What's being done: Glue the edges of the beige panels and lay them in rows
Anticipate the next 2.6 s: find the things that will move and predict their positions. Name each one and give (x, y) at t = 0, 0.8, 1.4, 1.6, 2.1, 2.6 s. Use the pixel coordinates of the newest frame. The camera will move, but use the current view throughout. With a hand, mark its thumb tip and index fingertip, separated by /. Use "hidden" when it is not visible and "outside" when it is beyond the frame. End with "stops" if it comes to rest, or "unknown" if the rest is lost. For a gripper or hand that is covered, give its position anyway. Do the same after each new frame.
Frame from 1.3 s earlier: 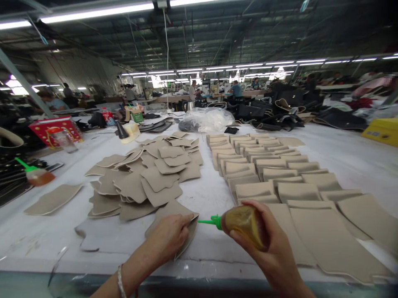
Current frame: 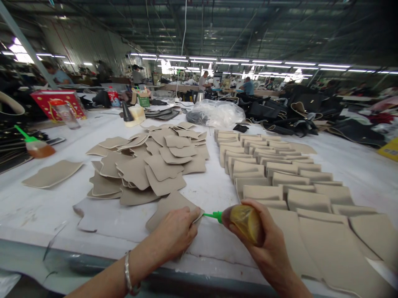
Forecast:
glue bottle with green nozzle: (241, 223) (237, 238) (233, 250) (236, 249) (238, 250) (242, 235)
left hand: (191, 225)/(199, 222) (191, 222)/(202, 216) (190, 223)/(200, 213) stops
right hand: (234, 224)/(243, 205) (232, 235)/(238, 214) (231, 246)/(236, 223) (230, 252)/(235, 226) (231, 253)/(238, 226) (234, 239)/(242, 217)

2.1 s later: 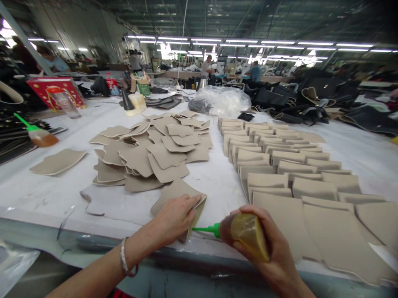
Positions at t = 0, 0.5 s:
glue bottle with green nozzle: (243, 233) (247, 220)
right hand: (236, 236)/(243, 211) (238, 223)/(247, 203)

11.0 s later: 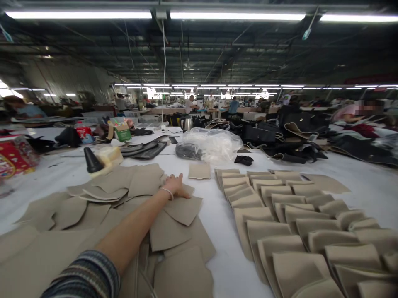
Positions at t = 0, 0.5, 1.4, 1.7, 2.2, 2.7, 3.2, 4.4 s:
beige panel: (180, 190) (147, 198) hidden hidden hidden hidden hidden hidden
left hand: (189, 197)/(181, 174) (154, 184)/(152, 181) outside unknown

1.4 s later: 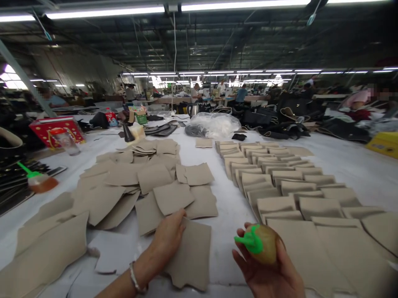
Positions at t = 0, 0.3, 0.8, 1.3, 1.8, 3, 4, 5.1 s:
glue bottle with green nozzle: (262, 245) (293, 266) (297, 266) (285, 258) (265, 251) (251, 242) (254, 247) (247, 286)
beige panel: (189, 253) (188, 250) (189, 253) (180, 245) (181, 242) (183, 238) (182, 239) (184, 245)
left hand: (181, 226)/(187, 218) (203, 261)/(203, 237) (188, 270)/(196, 259) (192, 268)/(200, 253) (198, 244)/(210, 237) (204, 242)/(213, 242) (204, 244)/(215, 240) (202, 244)/(211, 233)
right hand: (276, 237)/(260, 227) (302, 265)/(290, 243) (301, 267)/(295, 241) (281, 256)/(286, 233) (258, 252)/(267, 229) (241, 243)/(251, 224) (248, 249)/(256, 230) (245, 283)/(250, 254)

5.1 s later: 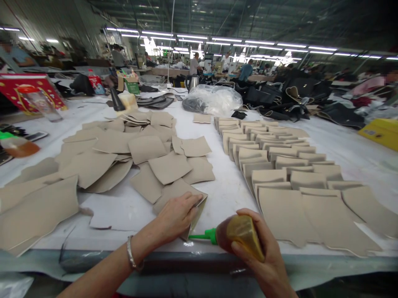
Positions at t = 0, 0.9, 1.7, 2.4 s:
glue bottle with green nozzle: (238, 236) (243, 228) (245, 217) (242, 226)
right hand: (236, 234)/(243, 213) (237, 232)/(245, 212) (240, 219)/(249, 201) (240, 221)/(248, 205)

